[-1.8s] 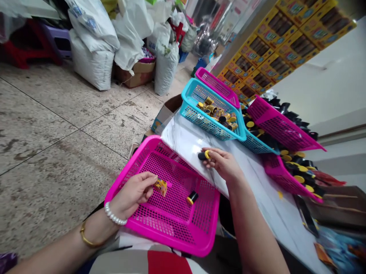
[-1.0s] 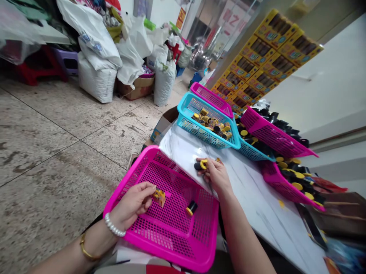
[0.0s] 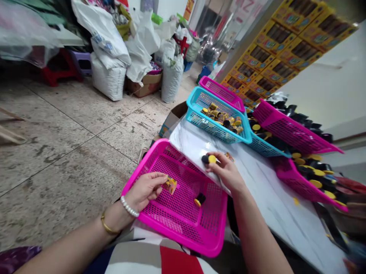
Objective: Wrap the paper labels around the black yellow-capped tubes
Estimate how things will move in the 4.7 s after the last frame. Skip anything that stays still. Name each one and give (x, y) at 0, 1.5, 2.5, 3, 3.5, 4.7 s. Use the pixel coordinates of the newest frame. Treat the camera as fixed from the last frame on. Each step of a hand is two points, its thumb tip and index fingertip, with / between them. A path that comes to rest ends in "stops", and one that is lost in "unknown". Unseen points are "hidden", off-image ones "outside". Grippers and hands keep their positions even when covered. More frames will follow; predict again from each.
black tube with yellow cap: (209, 159) (187, 186) (184, 194) (182, 192) (185, 197) (194, 203)
yellow printed label: (171, 184) (177, 185) (180, 192) (176, 189) (183, 196) (192, 200)
left hand: (169, 179)/(167, 180) (174, 181)/(172, 182) (184, 192)/(183, 190) (183, 191)/(182, 188) (187, 186)/(183, 190) (195, 186)/(186, 195)
right hand: (206, 163)/(206, 155) (186, 189)/(188, 181) (187, 196)/(183, 185) (186, 200)/(185, 189) (188, 200)/(187, 189) (202, 207)/(202, 202)

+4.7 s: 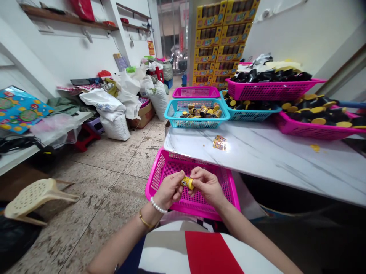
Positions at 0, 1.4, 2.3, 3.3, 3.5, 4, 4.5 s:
black tube with yellow cap: (188, 183) (186, 178) (185, 186) (203, 119) (212, 109) hidden hidden
yellow printed label: (186, 181) (184, 178) (184, 185) (203, 119) (212, 109) hidden hidden
left hand: (184, 170)/(185, 181) (187, 178)/(186, 177) (185, 180)/(187, 189) (184, 178)/(185, 182) (186, 182)/(186, 187) (192, 184)/(191, 188) unknown
right hand: (192, 182)/(193, 179) (190, 185)/(190, 179) (192, 189)/(191, 189) (203, 122)/(205, 120) (212, 112)/(213, 109) (219, 144)/(217, 143) (212, 153)/(209, 151)

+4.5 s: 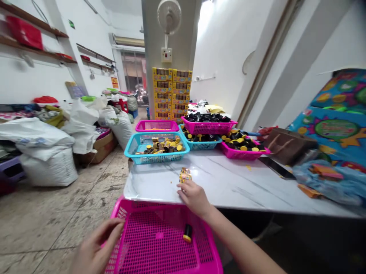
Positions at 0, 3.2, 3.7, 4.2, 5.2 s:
nearly empty pink plastic basket: (160, 240) (160, 240) (145, 256) (142, 257) (132, 260)
pink basket of black tubes: (209, 123) (208, 121) (236, 151) (236, 176) (226, 172)
right hand: (179, 191)/(176, 189) (217, 121)/(215, 122) (264, 158)/(256, 155) (257, 185)/(243, 188) (187, 189)/(188, 184)

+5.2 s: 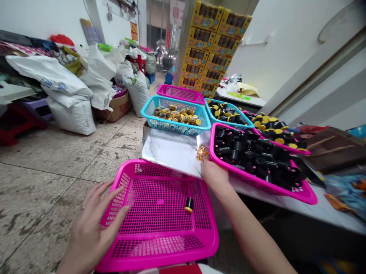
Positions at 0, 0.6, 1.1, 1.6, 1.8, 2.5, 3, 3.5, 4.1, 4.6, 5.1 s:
black tube with yellow cap: (189, 205) (189, 205) (189, 205) (189, 205) (189, 205) (189, 205) (189, 205) (189, 205) (189, 205) (189, 205) (176, 202)
yellow printed label: (201, 156) (172, 185) (164, 188) (164, 195) (159, 193) (163, 195) (160, 200) (158, 196) (160, 197) (154, 194) (156, 196)
yellow printed label: hidden hidden (168, 208) (204, 147) (194, 160) (195, 163) stops
nearly empty pink plastic basket: (159, 212) (165, 203) stops
left hand: (125, 207)/(123, 188) (170, 188)/(170, 190) unknown
right hand: (205, 165)/(206, 161) (172, 193)/(174, 186) (166, 193)/(170, 206) (191, 155)/(195, 149) (189, 162)/(195, 150) (165, 198)/(164, 201) (168, 207)/(168, 218) (186, 192)/(186, 194) (192, 175)/(196, 164) (199, 190)/(197, 184) (183, 211)/(171, 193)

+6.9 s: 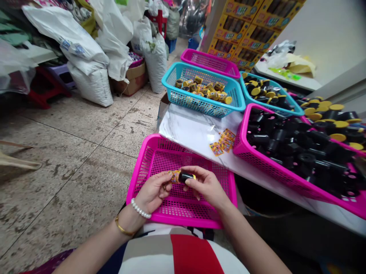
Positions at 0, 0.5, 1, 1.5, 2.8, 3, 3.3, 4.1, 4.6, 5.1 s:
black tube with yellow cap: (186, 177) (197, 182) (206, 188) (194, 185) (193, 189) (189, 188) (186, 188) (194, 190) hidden hidden
yellow printed label: (176, 176) (176, 177) (181, 180) (183, 183) (185, 185) (184, 184) (184, 186) (189, 187) hidden hidden
left hand: (175, 174)/(175, 174) (181, 180)/(176, 171) (189, 185)/(184, 181) (187, 185)/(187, 177) (186, 178)/(183, 186) (186, 176)/(182, 184) (186, 176)/(184, 186) (189, 180)/(184, 189) (195, 196)/(188, 199) (186, 181)/(183, 187)
right hand: (186, 181)/(182, 169) (183, 189)/(182, 174) (197, 195)/(194, 177) (194, 189)/(192, 179) (190, 191)/(189, 186) (192, 188)/(191, 186) (190, 188)/(189, 188) (190, 196)/(187, 188) (231, 111)/(236, 100) (221, 151)/(219, 149)

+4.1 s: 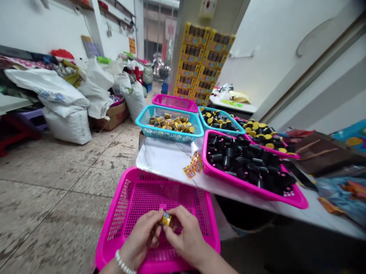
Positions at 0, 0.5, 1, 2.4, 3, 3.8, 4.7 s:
yellow printed label: (189, 171) (189, 171) (189, 170) (161, 210) (158, 211) (154, 211) hidden
left hand: (165, 210)/(163, 222) (171, 226)/(168, 234) (161, 212)/(161, 219) (150, 207)/(152, 215) (151, 208)/(152, 209) (151, 211)/(152, 216) unknown
right hand: (170, 229)/(165, 220) (187, 141)/(189, 133) (192, 173)/(191, 171) (165, 205)/(167, 218) (162, 206)/(164, 218) (187, 157)/(188, 153) (218, 241)/(217, 239)

